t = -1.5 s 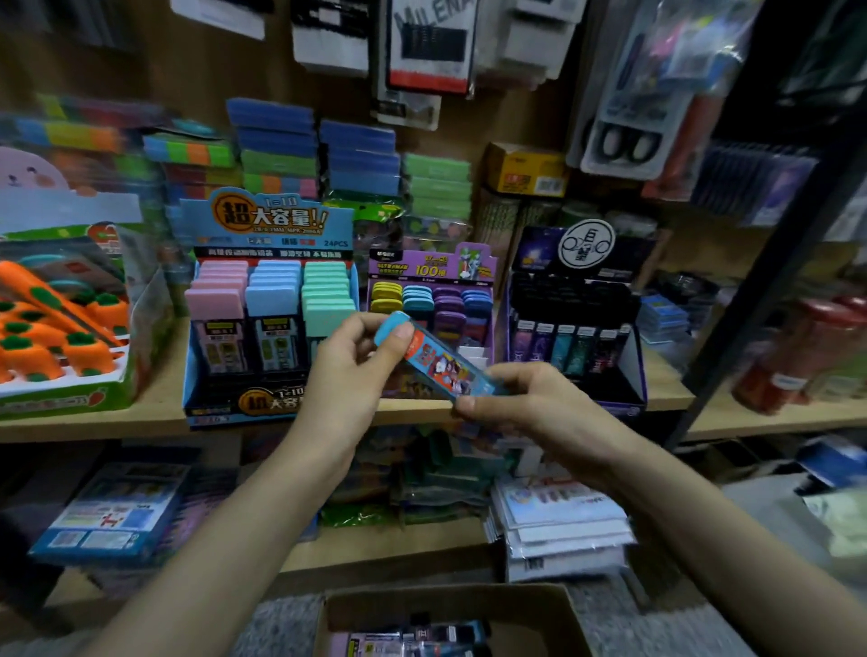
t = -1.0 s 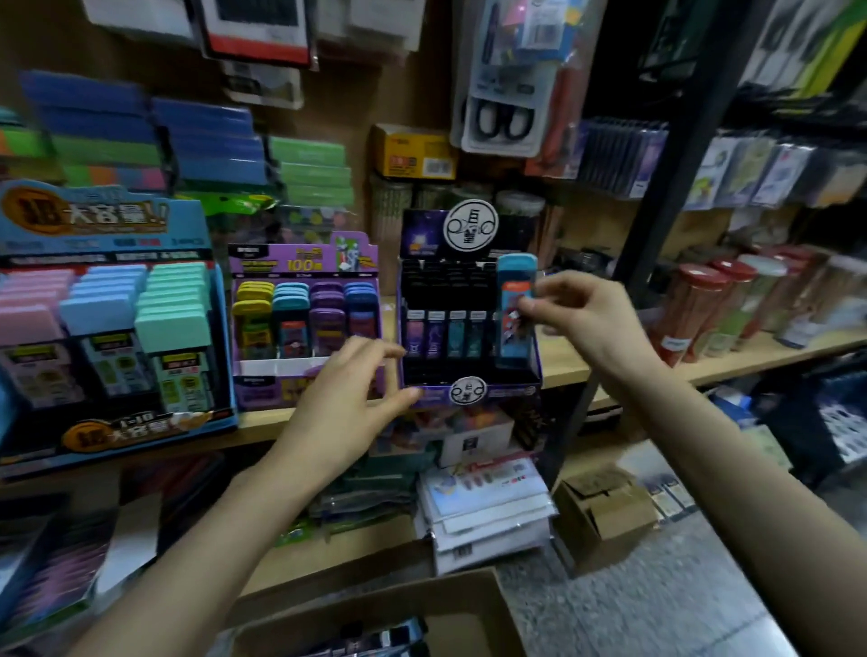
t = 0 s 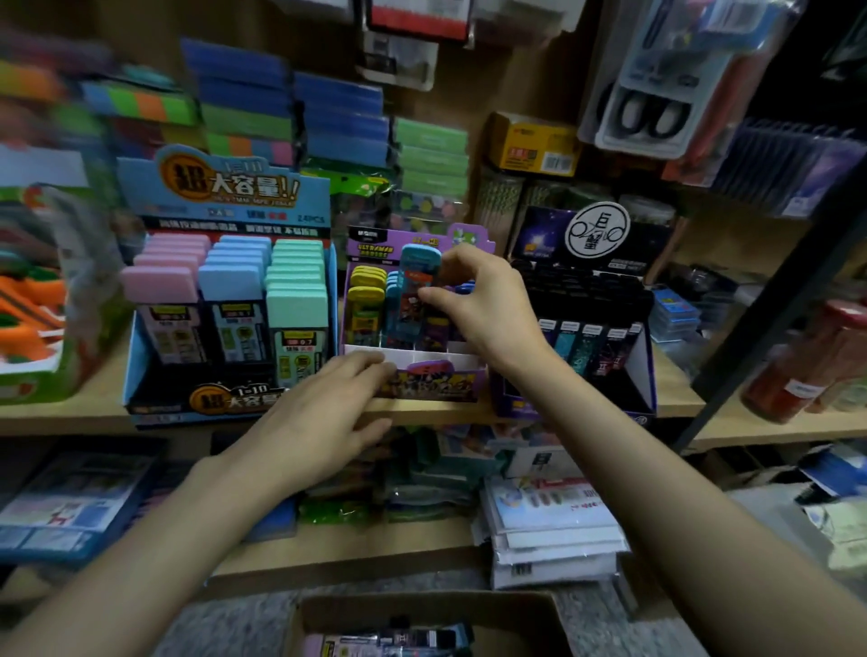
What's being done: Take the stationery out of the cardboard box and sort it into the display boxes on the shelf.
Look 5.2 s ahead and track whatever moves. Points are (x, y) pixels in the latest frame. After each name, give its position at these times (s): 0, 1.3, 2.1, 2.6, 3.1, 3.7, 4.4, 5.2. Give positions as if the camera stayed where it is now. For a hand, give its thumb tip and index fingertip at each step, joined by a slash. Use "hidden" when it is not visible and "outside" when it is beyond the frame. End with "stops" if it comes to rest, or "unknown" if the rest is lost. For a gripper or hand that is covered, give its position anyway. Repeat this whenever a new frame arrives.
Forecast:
teal cartoon pencil lead case: (415, 295) (399, 323) stops
slim dark blue lead case with black cap: hidden hidden hidden hidden outside outside (532, 642) (568, 541)
slim purple lead case with black cap: hidden hidden hidden hidden outside outside (493, 626) (532, 517)
blue cartoon pencil lead case: hidden hidden outside outside outside (443, 649) (463, 596) (487, 474)
slim teal lead case with black cap and gray back: hidden hidden hidden hidden outside hidden hidden (503, 490)
left hand: (401, 414)/(408, 352) outside outside outside outside outside (497, 617)/(482, 597) (535, 508)/(516, 486)
right hand: (417, 287)/(428, 273) outside/(510, 649) outside outside outside outside (517, 628)/(505, 628) (550, 518)/(549, 533)

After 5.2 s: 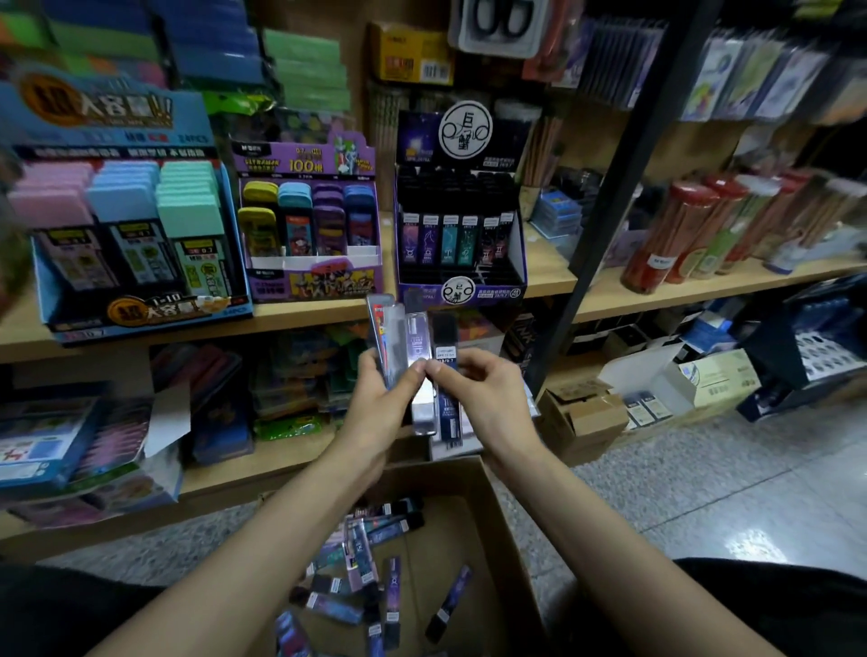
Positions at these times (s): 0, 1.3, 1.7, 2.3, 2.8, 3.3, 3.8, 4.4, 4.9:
slim dark blue lead case with black cap: (447, 377) (507, 230) (500, 232) stops
slim teal lead case with black cap: hidden hidden hidden (390, 247) (425, 214) (409, 237) stops
slim purple lead case with black cap: (420, 366) (406, 259) (402, 256) (379, 278) (358, 265) (347, 262) (350, 261) (323, 235) (463, 224)
blue cartoon pencil lead case: (381, 339) (370, 233) (366, 230) (355, 235) (331, 221) (323, 219) (333, 217) (303, 190) (303, 207)
slim teal lead case with black cap and gray back: (396, 350) (384, 245) (380, 243) (356, 343) (348, 331) (337, 329) (343, 327) (333, 308) (318, 306)
left hand: (421, 359)/(406, 345) (410, 259)/(395, 237) (407, 259)/(388, 236) (381, 264)/(375, 238) (360, 246)/(351, 230) (348, 246)/(340, 227) (352, 241)/(348, 228) (322, 217)/(322, 207) (315, 222)/(314, 212)
right hand: (428, 360)/(431, 372) (509, 220)/(514, 208) (510, 200)/(526, 216) (378, 226)/(376, 251) (431, 192)/(432, 183) (412, 224)/(415, 219) (413, 230)/(421, 235) (345, 283)/(343, 283) (470, 173)/(464, 177)

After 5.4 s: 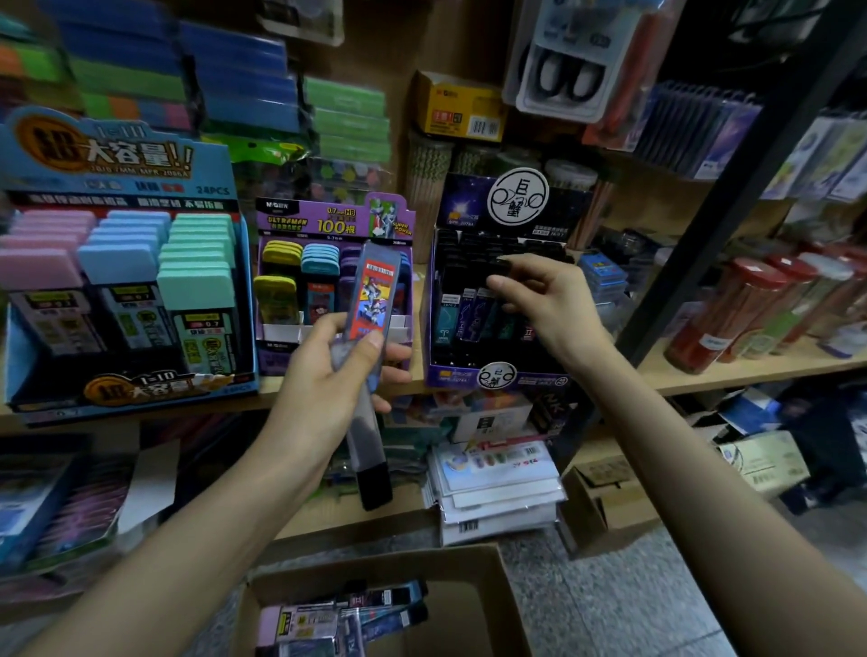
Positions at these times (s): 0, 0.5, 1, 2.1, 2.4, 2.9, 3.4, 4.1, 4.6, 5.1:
blue cartoon pencil lead case: (371, 303) (390, 320) (408, 350) (400, 260) (393, 270) (391, 292) (392, 295) stops
slim teal lead case with black cap and gray back: (366, 440) (340, 470) (315, 474) (266, 417) (266, 425) (315, 382) (367, 297) (484, 330) (499, 312) (488, 307)
left hand: (376, 328)/(382, 315) (390, 346)/(393, 335) (404, 369)/(406, 350) (275, 330)/(288, 315) (253, 301)/(302, 319) (273, 307)/(301, 318) (311, 315)/(317, 311) (480, 385)/(476, 363) (409, 374)/(406, 328) (413, 367)/(414, 322)
right hand: (488, 278)/(482, 264) (473, 281)/(490, 273) (417, 340)/(415, 319) (425, 232)/(425, 222) (402, 237)/(407, 229) (397, 264)/(407, 245) (419, 324)/(413, 257) (504, 277)/(502, 271) (507, 284)/(505, 273) (500, 273)/(495, 264)

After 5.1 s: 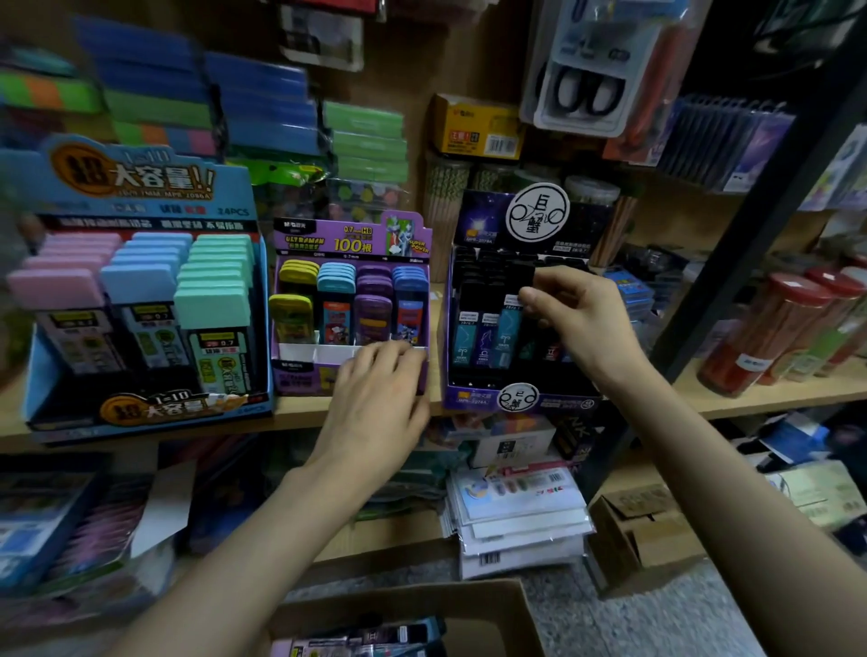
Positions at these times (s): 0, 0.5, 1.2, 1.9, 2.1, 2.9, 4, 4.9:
slim dark red lead case with black cap: hidden hidden hidden hidden hidden (379, 635) outside (420, 653)
large pink pencil lead case: hidden hidden hidden outside outside outside outside (390, 644)
left hand: (430, 388)/(431, 341) (469, 333)/(490, 279) (458, 327)/(484, 278) (417, 445)/(424, 428) (361, 571)/(367, 553) outside/(311, 624) outside outside
right hand: (520, 290)/(515, 281) (536, 293)/(538, 290) (529, 304)/(526, 295) (517, 404)/(526, 403) (511, 567)/(525, 562) outside/(406, 612) outside outside

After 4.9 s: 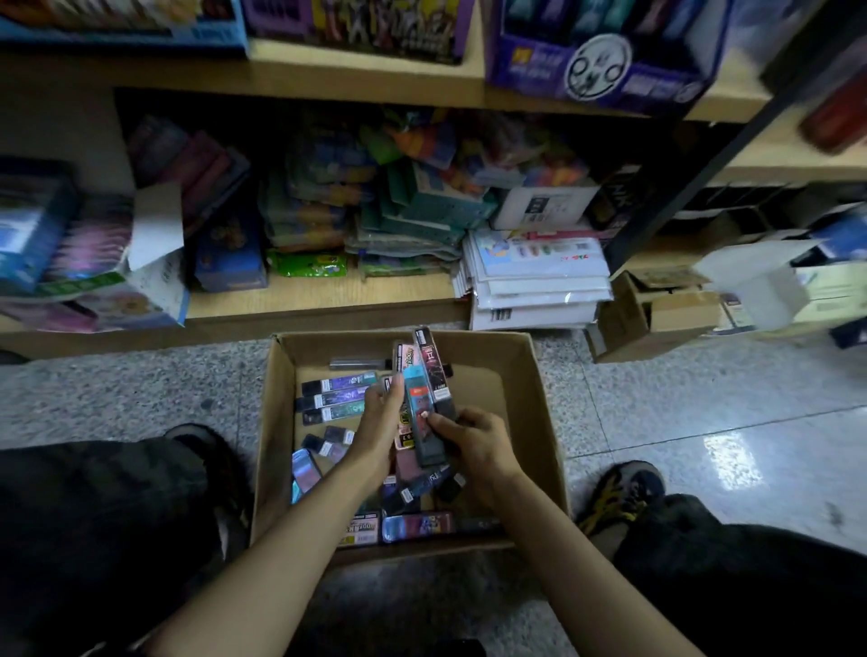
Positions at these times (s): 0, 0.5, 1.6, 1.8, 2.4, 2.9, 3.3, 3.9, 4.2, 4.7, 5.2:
slim dark red lead case with black cap: (433, 373) (489, 305) outside outside stops
teal cartoon pencil lead case: (423, 415) (425, 351) (445, 38) (453, 27) (393, 29) outside outside outside outside stops
large pink pencil lead case: (402, 427) (405, 367) outside outside outside outside outside outside outside hidden hidden
large pink pencil lead case: (404, 368) (417, 300) outside outside outside outside outside outside outside outside outside
left hand: (408, 378)/(397, 384) (432, 328)/(413, 318) outside outside outside outside outside outside outside outside outside
right hand: (425, 418)/(425, 416) (516, 336)/(512, 336) outside outside outside outside outside outside outside outside unknown

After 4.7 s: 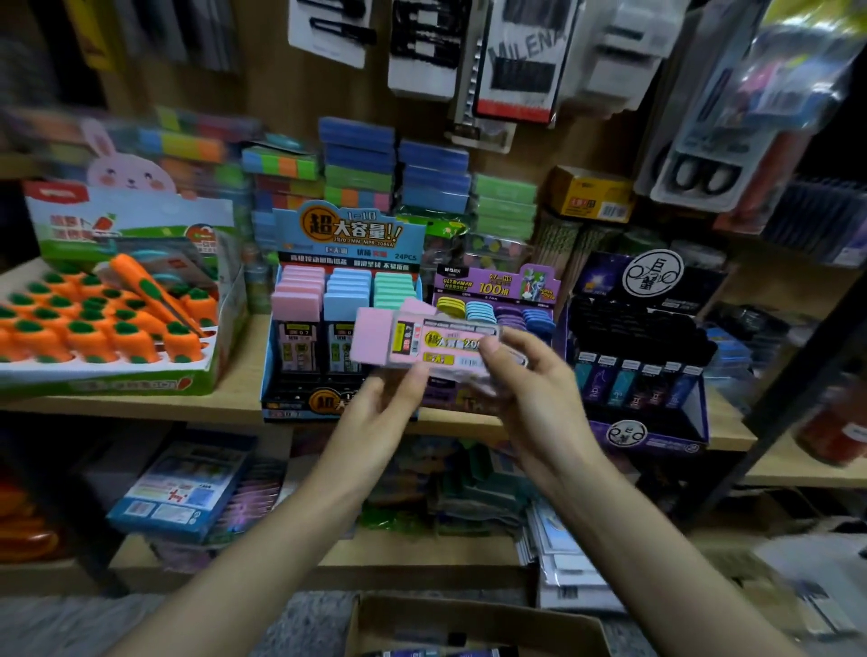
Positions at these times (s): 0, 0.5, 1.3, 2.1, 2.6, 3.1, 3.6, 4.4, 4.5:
large pink pencil lead case: (428, 344) (356, 364) (293, 328) (288, 338) hidden hidden hidden hidden hidden
large pink pencil lead case: (406, 339) (338, 406) (181, 349) (239, 352) (293, 314) (294, 337) (302, 346) (283, 350) (283, 350)
left hand: (426, 371)/(436, 370) (365, 366)/(359, 336) (144, 285)/(166, 285) (208, 298)/(229, 290) (278, 388)/(244, 329) (289, 401)/(274, 365) (285, 403)/(269, 369) outside/(404, 655) outside
right hand: (479, 341)/(475, 333) (362, 304)/(373, 283) (284, 305)/(296, 288) (274, 292)/(280, 284) (304, 271)/(301, 274) (301, 297)/(301, 298) (309, 313)/(312, 325) outside outside

